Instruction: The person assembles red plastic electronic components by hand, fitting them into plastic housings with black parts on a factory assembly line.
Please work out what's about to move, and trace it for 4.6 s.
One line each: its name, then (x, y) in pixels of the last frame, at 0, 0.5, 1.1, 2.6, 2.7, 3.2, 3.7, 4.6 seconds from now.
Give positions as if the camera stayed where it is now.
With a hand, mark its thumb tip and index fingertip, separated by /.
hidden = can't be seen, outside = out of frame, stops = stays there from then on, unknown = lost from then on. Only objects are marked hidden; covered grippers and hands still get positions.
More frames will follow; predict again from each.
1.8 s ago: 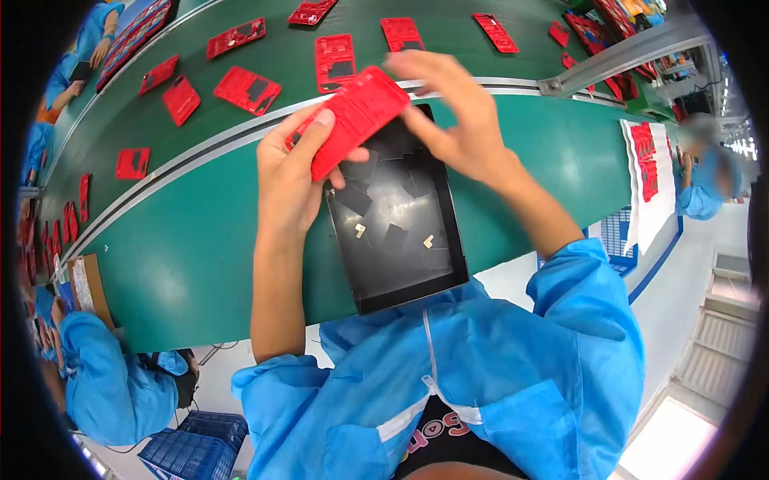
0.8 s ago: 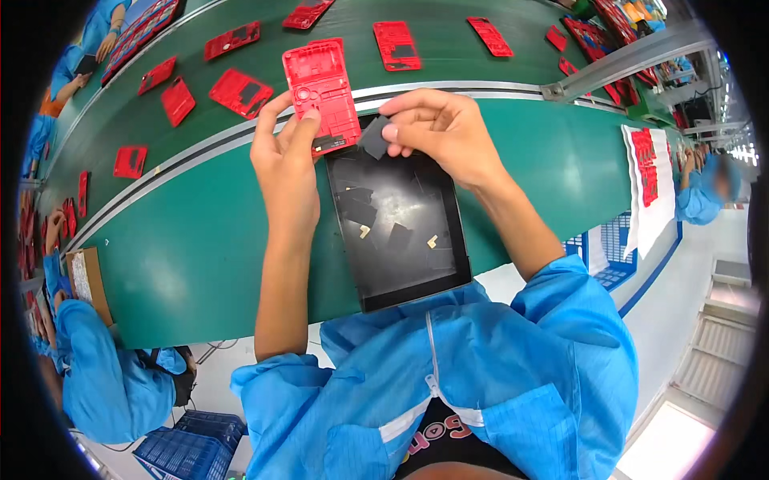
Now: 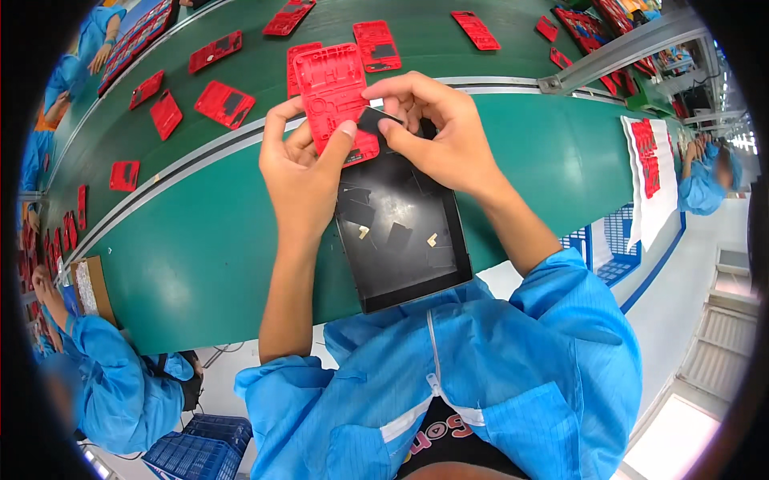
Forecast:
red plastic phone housing: (336, 103) (333, 98) (344, 102) (404, 41) (401, 45) (397, 46) (388, 47) (388, 47)
red plastic phone housing: (476, 30) (476, 30) (476, 30) (476, 30) (476, 30) (389, 46) (340, 115) (362, 109)
black rectangular adhesive patch: (377, 121) (380, 114) (368, 118) (409, 47) (408, 50) (404, 51) (395, 53) (395, 53)
black rectangular adhesive patch: hidden hidden hidden hidden hidden hidden (353, 203) (386, 139)
left hand: (347, 123)/(315, 99) (326, 119)/(316, 98) (341, 126)/(327, 100) (345, 112)/(327, 99) (344, 116)/(330, 102) (323, 105)/(334, 107) (303, 100)/(312, 102) (348, 116)/(341, 97)
right hand: (386, 127)/(372, 96) (394, 105)/(398, 90) (385, 116)/(379, 95) (419, 44)/(421, 55) (420, 44)/(425, 53) (400, 77)/(407, 32) (379, 225)/(361, 206) (413, 144)/(404, 140)

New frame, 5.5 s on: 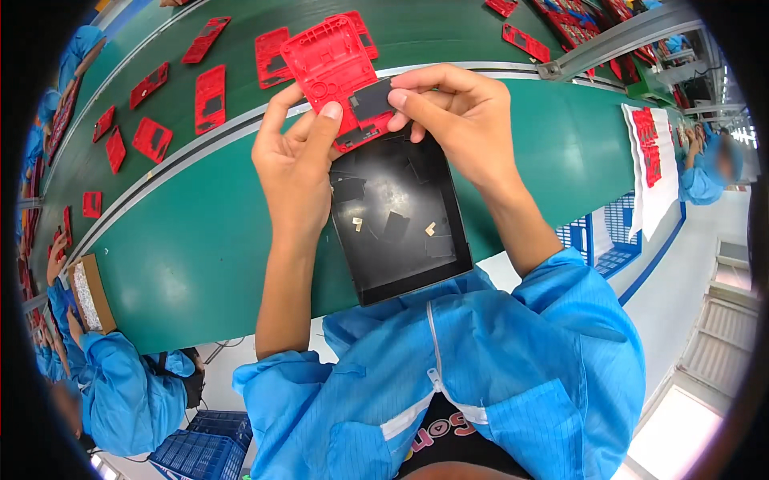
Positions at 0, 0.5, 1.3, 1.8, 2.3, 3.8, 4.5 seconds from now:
red plastic phone housing: (340, 84) (345, 87) (333, 87) (311, 104) (310, 106) (376, 34) (376, 34)
black rectangular adhesive patch: (373, 100) (368, 103) (360, 101) (336, 124) (331, 125) (374, 38) (374, 38)
left hand: (334, 104)/(320, 82) (340, 107)/(324, 82) (336, 107)/(315, 92) (345, 111)/(346, 92) (344, 108)/(334, 88) (347, 112)/(353, 104) (362, 112)/(366, 105)
right hand: (398, 97)/(393, 82) (392, 102)/(384, 86) (382, 98)/(377, 81) (361, 120)/(363, 115) (360, 121)/(366, 124) (501, 25)/(526, 31) (545, 44)/(547, 44)

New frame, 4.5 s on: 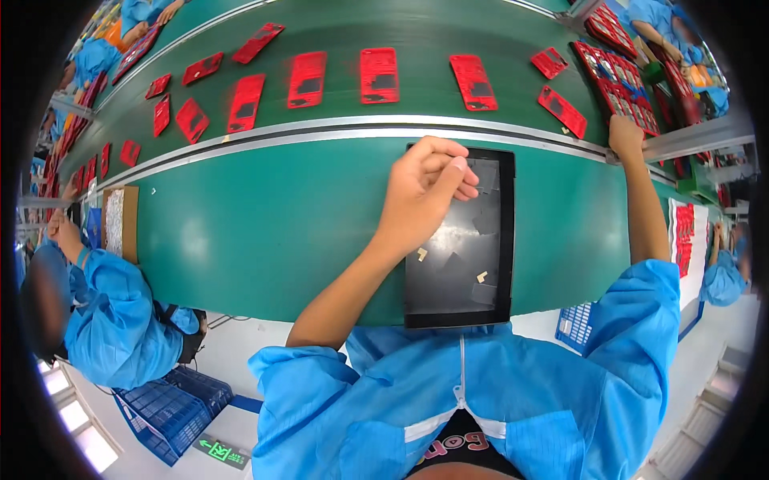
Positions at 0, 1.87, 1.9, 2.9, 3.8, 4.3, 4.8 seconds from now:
red plastic phone housing: hidden (454, 160) (458, 163) (484, 162) (496, 161) stops
black rectangular adhesive patch: hidden (518, 221) (528, 227) (521, 198) (534, 197) (522, 190) (505, 184)
left hand: (460, 162)/(463, 156) (431, 141)/(439, 129) (433, 144)/(443, 133) (474, 172)/(460, 137) (457, 154)/(466, 135) (457, 156)/(463, 134) (450, 149)/(459, 127)
right hand: (614, 124)/(615, 125) (505, 196)/(506, 183) (508, 194)/(509, 183) (491, 192)/(494, 162) (511, 165)/(512, 145) (500, 165)/(501, 154) (480, 177)/(490, 157)

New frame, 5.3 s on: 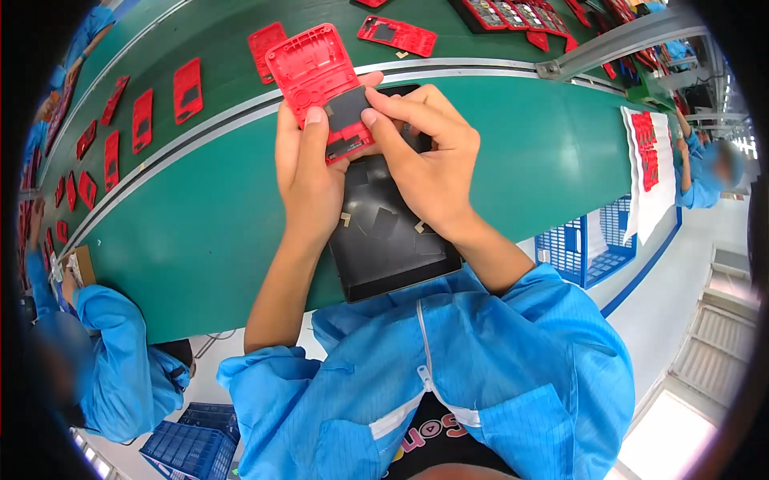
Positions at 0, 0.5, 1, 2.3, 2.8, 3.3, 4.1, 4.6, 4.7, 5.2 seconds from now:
red plastic phone housing: (322, 92) (318, 84) (318, 93) (325, 94) (431, 27) (403, 11) stops
red plastic phone housing: (537, 41) (537, 41) (537, 41) (537, 41) (537, 41) (516, 32) (436, 61) (425, 76) (428, 76) (444, 72)
black rectangular adhesive patch: (347, 108) (343, 105) (339, 117) (347, 120) (439, 36) (411, 15) stops
left hand: (312, 98)/(331, 70) (314, 101)/(330, 73) (349, 108)/(350, 96) (352, 109)/(351, 93) (387, 111)/(375, 93) (395, 114)/(389, 101) (322, 70)/(332, 68) (353, 70)/(364, 74) stops
right hand: (370, 117)/(369, 90) (371, 118)/(370, 94) (365, 127)/(366, 117) (366, 136)/(372, 136) (446, 36)/(443, 41) (500, 37)/(530, 36) (439, 112)/(439, 86) (419, 123)/(411, 106) stops

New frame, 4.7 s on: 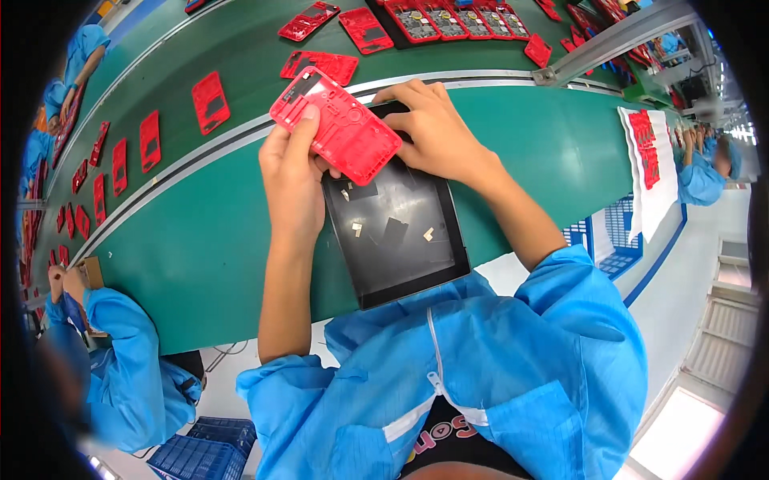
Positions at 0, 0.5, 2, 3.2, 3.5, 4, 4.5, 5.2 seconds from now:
red plastic phone housing: (335, 125) (356, 113) (376, 84) (382, 86) (382, 85) (372, 90) (366, 91) (366, 96)
black rectangular adhesive patch: hidden hidden (395, 122) (383, 110) (383, 109) (373, 115) (368, 118) (371, 123)
left hand: (307, 106)/(324, 107) (313, 105)/(328, 105) (339, 109)/(337, 89) (352, 111)/(355, 92) (354, 110)/(354, 93) (345, 116)/(351, 93) (344, 117)/(345, 91) (354, 128)/(353, 82)
right hand: (391, 141)/(383, 130) (388, 144)/(383, 130) (397, 121)/(389, 99) (404, 111)/(395, 96) (405, 110)/(399, 95) (395, 123)/(390, 99) (390, 125)/(385, 101) (393, 129)/(391, 107)

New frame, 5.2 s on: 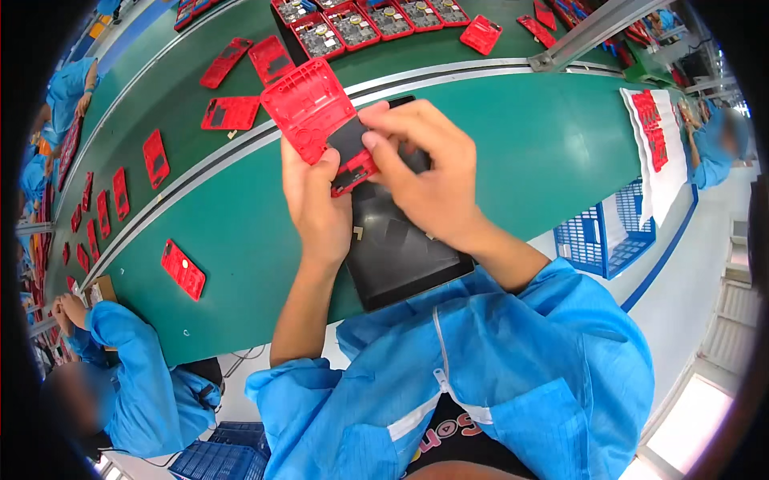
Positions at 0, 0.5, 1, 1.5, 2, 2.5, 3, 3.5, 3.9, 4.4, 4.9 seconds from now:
red plastic phone housing: (320, 122) (312, 121) (315, 125) (315, 124) (317, 125) (326, 120) (341, 121) (351, 119) stops
black rectangular adhesive patch: (347, 139) (342, 139) (332, 147) (331, 146) (333, 143) (341, 142) (352, 152) (359, 151) stops
left hand: (328, 147)/(324, 96) (314, 134)/(323, 97) (346, 126)/(336, 115) (342, 127)/(333, 114) (339, 128)/(340, 115) (355, 124)/(345, 118) (369, 135)/(352, 115) (379, 133)/(364, 110) (382, 138)/(370, 118) stops
right hand: (372, 142)/(367, 119) (370, 144)/(361, 123) (364, 145)/(360, 142) (359, 145)/(353, 145) (359, 148)/(354, 147) (368, 143)/(360, 133) (384, 132)/(380, 125) (386, 132)/(377, 123) (388, 138)/(383, 131) stops

